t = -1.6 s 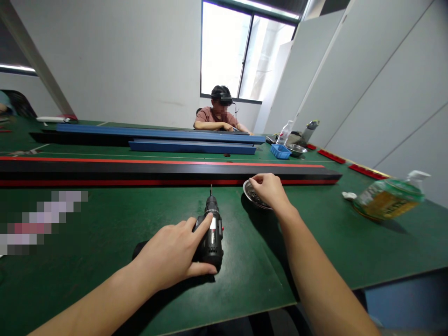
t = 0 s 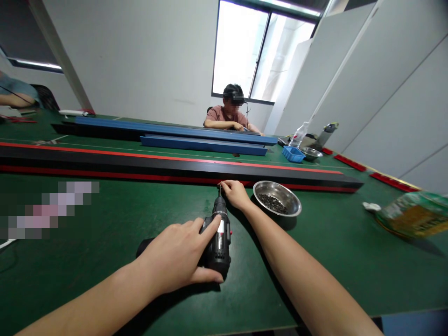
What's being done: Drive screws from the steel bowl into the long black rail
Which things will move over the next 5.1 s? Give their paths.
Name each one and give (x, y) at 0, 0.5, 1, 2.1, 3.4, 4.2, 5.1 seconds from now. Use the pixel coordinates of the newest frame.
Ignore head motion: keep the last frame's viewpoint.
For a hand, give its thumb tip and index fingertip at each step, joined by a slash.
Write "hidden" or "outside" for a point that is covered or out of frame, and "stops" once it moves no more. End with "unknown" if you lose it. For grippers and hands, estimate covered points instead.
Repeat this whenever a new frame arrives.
black cordless drill: (215, 244) (215, 243) (216, 241) (215, 232) (214, 231) (215, 231) (214, 237)
left hand: (220, 277)/(222, 218) (220, 278)/(222, 218) (223, 278)/(222, 217) (223, 260)/(221, 209) (219, 257)/(218, 208) (219, 258)/(218, 208) (219, 267)/(218, 212)
right hand: (221, 183)/(217, 186) (222, 182)/(217, 187) (224, 181)/(217, 183) (228, 183)/(222, 180) (271, 191)/(268, 191) (263, 196)/(262, 197) (265, 197)/(264, 200)

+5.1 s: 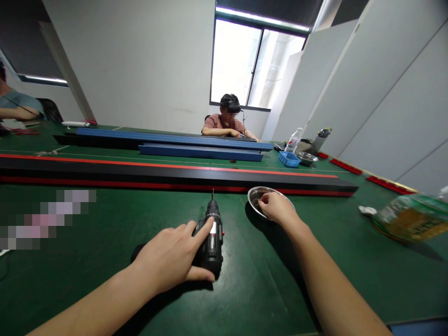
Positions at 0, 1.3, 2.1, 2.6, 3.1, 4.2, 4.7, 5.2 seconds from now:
left hand: (213, 276)/(213, 219) (212, 288)/(215, 225) (212, 288)/(214, 224) (212, 287)/(214, 224) (212, 286)/(215, 224) (213, 285)/(215, 224) (216, 268)/(214, 217) (214, 268)/(213, 215)
right hand: (260, 203)/(260, 206) (218, 188)/(216, 191) (216, 190)/(214, 193) (217, 192)/(212, 193) (219, 195)/(212, 191) (221, 196)/(211, 189) (222, 192)/(216, 187) (254, 191)/(249, 189)

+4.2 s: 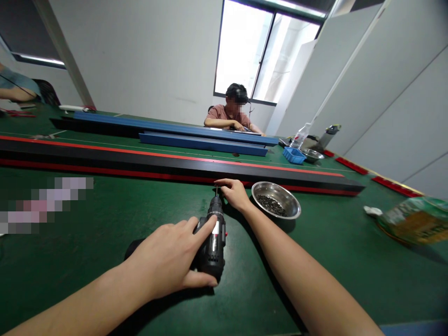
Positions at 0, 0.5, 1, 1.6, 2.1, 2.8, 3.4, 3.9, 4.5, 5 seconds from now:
black cordless drill: (210, 244) (210, 233) (210, 231) (209, 234) (210, 242) stops
left hand: (213, 279)/(217, 218) (218, 263)/(216, 210) (215, 262)/(216, 208) (213, 262)/(215, 211) (211, 270)/(215, 217) stops
right hand: (224, 189)/(213, 182) (224, 186)/(218, 180) (259, 186)/(254, 183) (270, 196)/(266, 196) (266, 203)/(263, 204) (267, 194)/(265, 195) (267, 192)/(265, 192) (268, 192)/(265, 191) (267, 190)/(264, 190) (265, 186)/(263, 189)

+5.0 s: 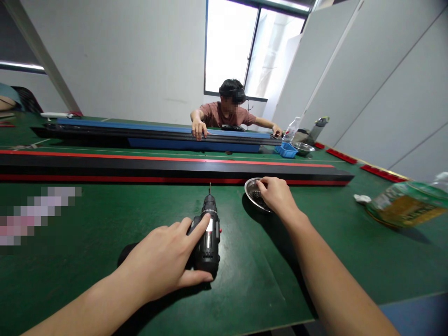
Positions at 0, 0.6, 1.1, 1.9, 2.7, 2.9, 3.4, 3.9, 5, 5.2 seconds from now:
black cordless drill: (204, 242) (203, 245) (204, 246) (205, 245) (203, 231) (204, 232) (203, 234) (203, 238) (204, 241) (205, 244)
small dark screw: (257, 182) (211, 182) (210, 184) (210, 185) hidden hidden hidden hidden hidden hidden
small dark screw: hidden hidden hidden hidden hidden hidden hidden hidden (255, 175) (224, 178)
left hand: (208, 272)/(209, 217) (207, 278)/(210, 221) (208, 280)/(211, 220) (208, 280)/(211, 219) (210, 260)/(209, 209) (211, 259)/(210, 207) (208, 261)/(208, 209) (207, 265)/(208, 212) (210, 271)/(210, 216) (210, 274)/(211, 218)
right hand: (258, 183)/(256, 185) (216, 181)/(212, 183) (211, 184)/(208, 185) (216, 179)/(210, 180) (217, 183)/(211, 182) (238, 181)/(234, 184) (260, 182)/(259, 187) (256, 203)/(257, 204) (256, 179)/(255, 181) (226, 179)/(225, 181)

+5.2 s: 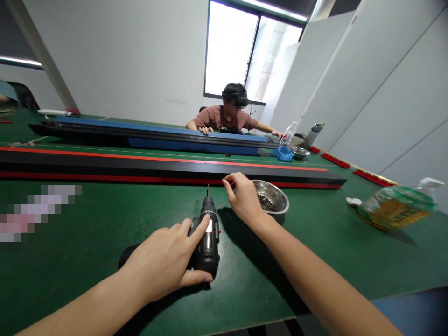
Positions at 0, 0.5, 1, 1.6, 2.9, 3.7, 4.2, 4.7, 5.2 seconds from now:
small dark screw: (223, 179) (209, 182) (209, 183) (208, 182) hidden hidden hidden hidden hidden
left hand: (208, 272)/(209, 218) (209, 272)/(210, 217) (209, 273)/(210, 218) (212, 265)/(210, 213) (208, 262)/(208, 211) stops
right hand: (225, 180)/(223, 183) (209, 181)/(209, 185) (211, 178)/(207, 185) (214, 176)/(209, 181) (269, 198)/(256, 189) (258, 207)/(256, 206) (259, 195)/(257, 196) (257, 190)/(259, 195) (259, 189)/(260, 192)

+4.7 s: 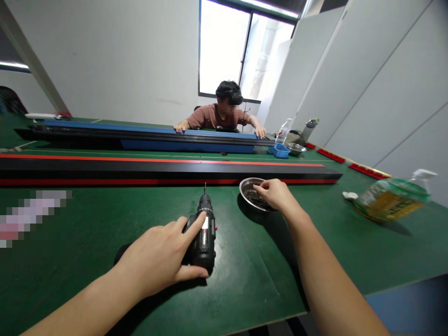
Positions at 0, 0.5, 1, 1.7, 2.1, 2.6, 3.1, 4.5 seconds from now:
black cordless drill: (199, 241) (199, 241) (200, 245) (202, 249) (203, 250) (205, 249) (205, 250) (202, 235)
small dark screw: (253, 187) (254, 185) (237, 175) (208, 182) (208, 183) (209, 185) (209, 185) hidden
left hand: (206, 267)/(206, 214) (204, 267)/(206, 214) (203, 274)/(207, 218) (203, 284)/(209, 222) (204, 283)/(209, 222) (204, 284)/(208, 222) (204, 284)/(209, 222) (210, 261)/(207, 215)
right hand: (255, 188)/(257, 193) (256, 187)/(257, 190) (237, 176)/(237, 183) (208, 181)/(208, 188) (207, 181)/(207, 188) (210, 176)/(207, 188) (211, 175)/(207, 183) (209, 175)/(204, 177)

